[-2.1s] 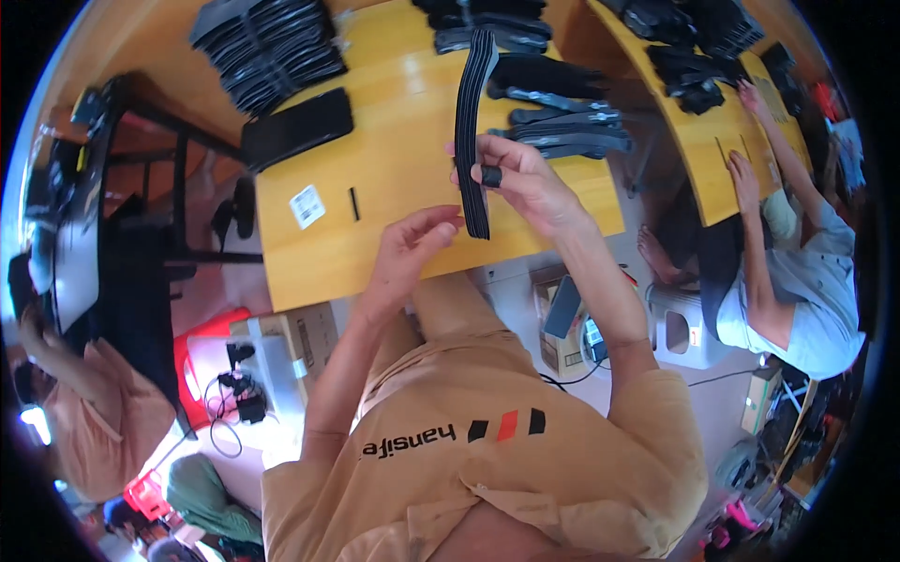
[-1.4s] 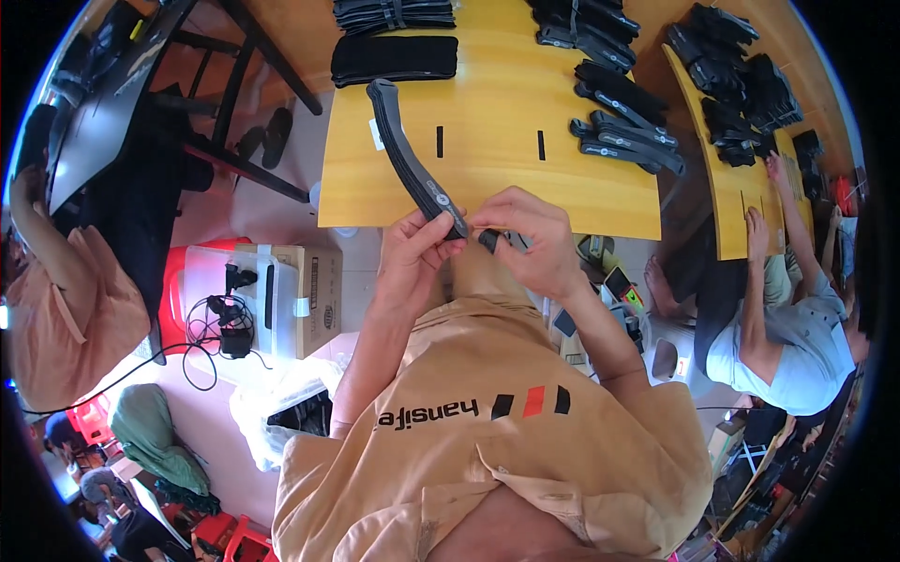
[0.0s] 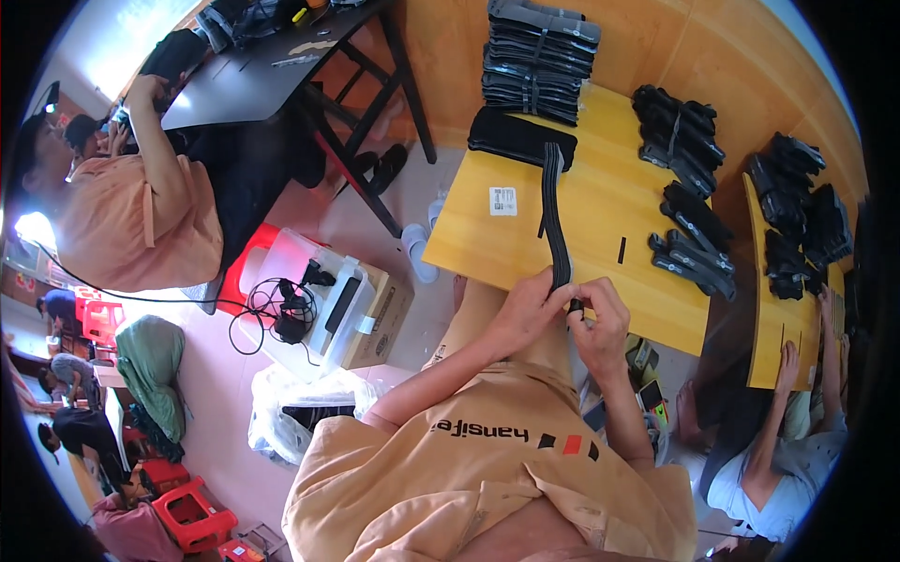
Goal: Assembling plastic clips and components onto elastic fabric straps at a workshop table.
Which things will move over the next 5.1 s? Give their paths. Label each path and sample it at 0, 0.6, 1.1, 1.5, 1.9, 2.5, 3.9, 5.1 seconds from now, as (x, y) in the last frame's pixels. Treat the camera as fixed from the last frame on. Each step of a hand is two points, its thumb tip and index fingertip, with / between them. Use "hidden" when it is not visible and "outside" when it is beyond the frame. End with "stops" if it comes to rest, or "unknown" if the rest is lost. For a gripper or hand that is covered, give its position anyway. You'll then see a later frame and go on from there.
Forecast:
bundle of dark grey straps: (553, 225) (553, 250) (555, 254) (563, 260) (565, 277) (572, 260) (558, 256) (592, 279)
left hand: (572, 284)/(564, 293) (548, 271)/(557, 297) (555, 290)/(551, 315) (558, 301)/(547, 328) (558, 302)/(547, 335) (566, 295)/(551, 326) (571, 303)/(559, 326) (569, 302)/(557, 335)
right hand: (577, 306)/(579, 293) (577, 299)/(576, 288) (574, 320)/(572, 312) (576, 334)/(571, 331) (571, 334)/(562, 340) (576, 328)/(572, 330) (577, 323)/(583, 321) (607, 313)/(593, 338)

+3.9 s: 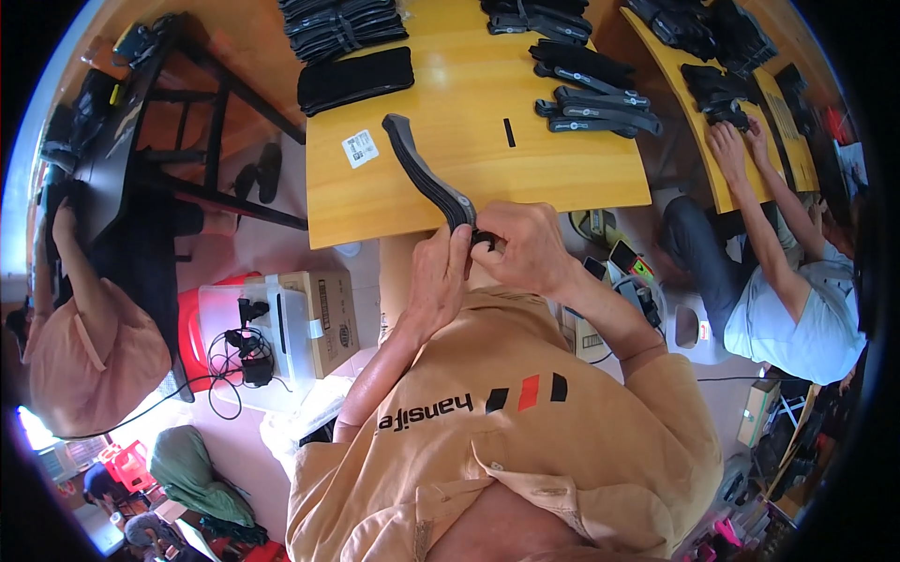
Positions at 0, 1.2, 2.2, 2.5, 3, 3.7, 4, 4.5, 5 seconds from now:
bundle of dark grey straps: (425, 180) (468, 187) (313, 252) (349, 194) stops
dark grey strap with white logo: hidden hidden (697, 154) (518, 170) (542, 204) (458, 190) (450, 152) (455, 127) (453, 127)
left hand: (463, 222)/(468, 250) (454, 225)/(464, 264) (263, 310)/(279, 334) (355, 232)/(382, 238) (333, 250)/(345, 249) (417, 205)/(418, 207) (405, 158)/(405, 159) (406, 132)/(409, 132) (402, 132)/(403, 133)
right hand: (483, 238)/(488, 234) (501, 218)/(504, 249) (726, 128)/(711, 139) (611, 177)/(588, 178) (591, 182)/(564, 173) (527, 172)/(521, 163) (516, 149)/(509, 143) (523, 121)/(514, 117) (518, 121)/(512, 119)

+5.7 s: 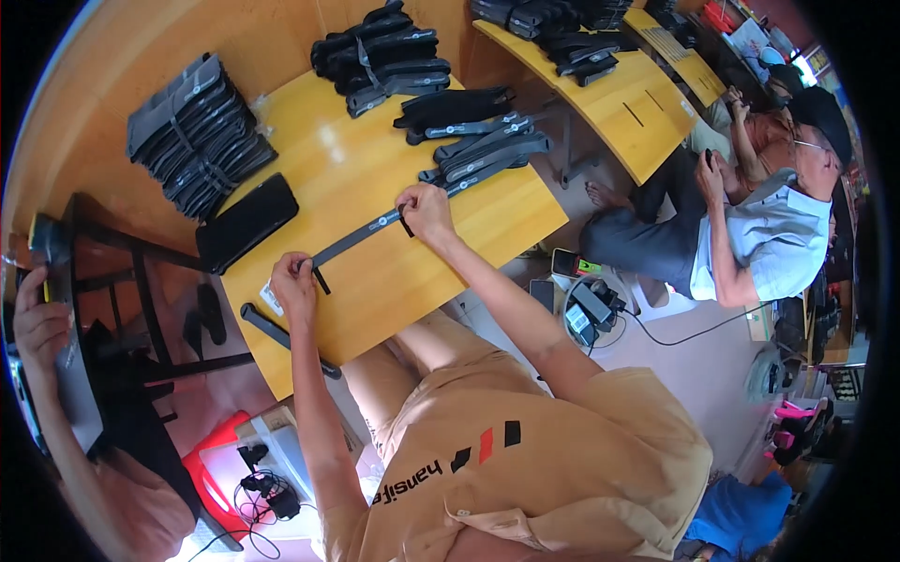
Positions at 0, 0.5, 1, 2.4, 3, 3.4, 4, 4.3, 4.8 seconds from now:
bundle of dark grey straps: (285, 340) (285, 340) (285, 340) (289, 338) (292, 346) (300, 348) (274, 391) (269, 388) (298, 373)
left hand: (307, 261)/(306, 259) (303, 259)/(302, 259) (309, 265)/(299, 253) outside outside (315, 450)/(346, 425) (303, 397)/(304, 376) (316, 396)/(310, 378) (330, 380)/(338, 363)
right hand: (408, 202)/(400, 204) (408, 196)/(400, 196) (406, 209)/(397, 197) (343, 356)/(323, 330) (344, 353)/(327, 336) (351, 360)/(335, 346) (352, 393)/(338, 387) (351, 388)/(334, 383) (386, 366)/(361, 373)

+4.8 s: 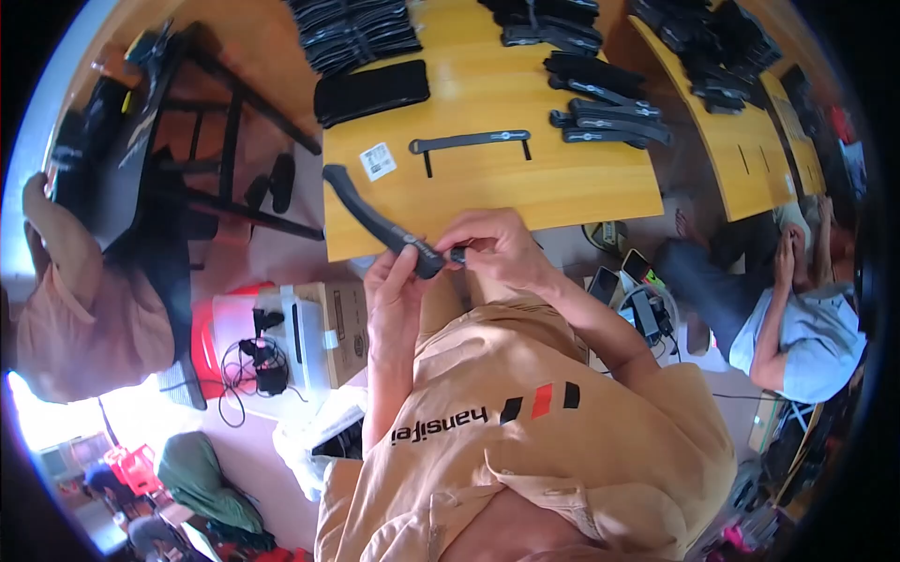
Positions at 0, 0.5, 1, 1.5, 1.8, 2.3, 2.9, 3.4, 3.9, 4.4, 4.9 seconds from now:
bundle of dark grey straps: (377, 225) (379, 220) (378, 219) (377, 220) (379, 231) (401, 227) (448, 236) (449, 219) (470, 228) (369, 279) (386, 203)
dark grey strap with white logo: hidden hidden hidden hidden hidden hidden hidden hidden hidden (666, 166) (560, 210)
left hand: (401, 250)/(415, 238) (420, 245)/(428, 233) (434, 245)/(432, 234) (453, 256)/(448, 243) (454, 263)/(452, 253) (454, 266)/(456, 264) (470, 307)/(474, 290) (468, 275)/(480, 269) (475, 274)/(488, 294) (344, 319)/(353, 337) (386, 244)/(421, 275)
right hand: (463, 256)/(438, 250) (473, 263)/(455, 251) (472, 261)/(460, 248) (474, 261)/(467, 248) (470, 265)/(468, 250) (487, 270)/(478, 260) (495, 308)/(495, 315) (497, 288)/(499, 288) (494, 285)/(507, 303) (719, 150)/(699, 154) (627, 205)/(602, 194)

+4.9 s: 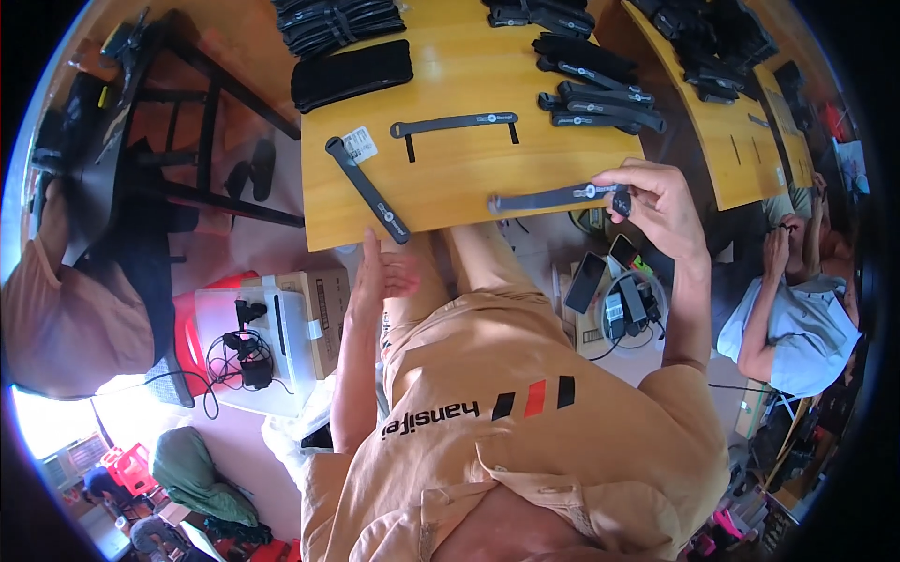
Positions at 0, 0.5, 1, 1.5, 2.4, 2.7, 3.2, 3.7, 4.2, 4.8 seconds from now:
dark grey strap with white logo: (553, 198) (491, 217) (452, 154) (452, 134) stops
left hand: (370, 231)/(406, 262) (473, 238)/(469, 229) (404, 162)/(404, 159) (400, 138)/(398, 134) (398, 140)/(395, 135) stops
right hand: (624, 195)/(597, 182) (559, 193)/(527, 176) (522, 146)/(520, 145) (526, 128)/(517, 127) stops

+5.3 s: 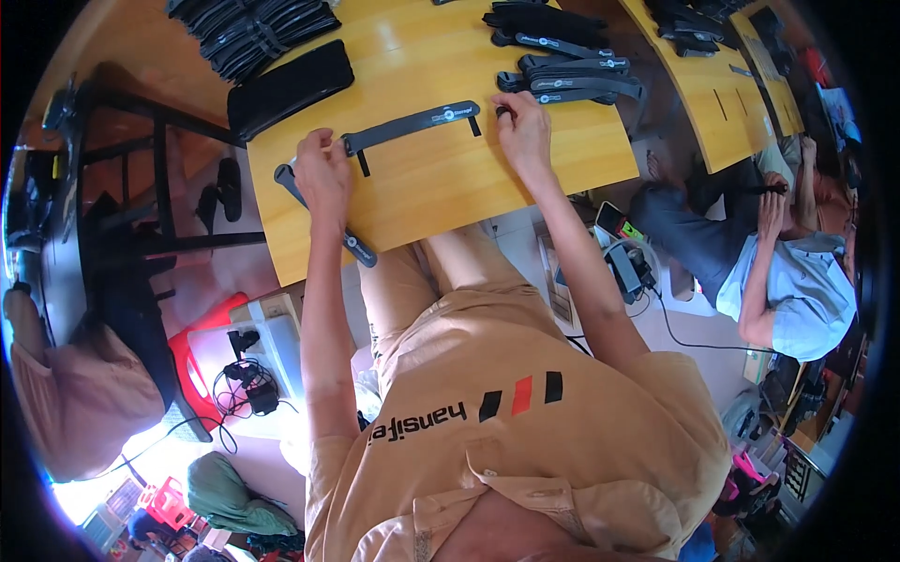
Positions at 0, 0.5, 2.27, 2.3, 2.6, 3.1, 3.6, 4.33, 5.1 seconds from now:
bundle of dark grey straps: (332, 225) (332, 225) (335, 242) (336, 244) (335, 244) (357, 236) (350, 246) (407, 288) (379, 255)
left hand: (345, 144)/(330, 133) (406, 164)/(372, 124) (381, 256)/(392, 244) (382, 255)/(394, 244) (392, 253)/(402, 249) (412, 262)/(420, 265) (406, 275)/(419, 300) (407, 323)/(421, 345) (405, 300)/(417, 323)
right hand: (498, 115)/(491, 103) (466, 143)/(461, 104) (432, 278)/(411, 274) (432, 278)/(411, 274) (432, 280)/(413, 271) (434, 277)/(427, 266) (427, 280)/(425, 267) (441, 307)/(462, 324) (427, 317)/(444, 294)

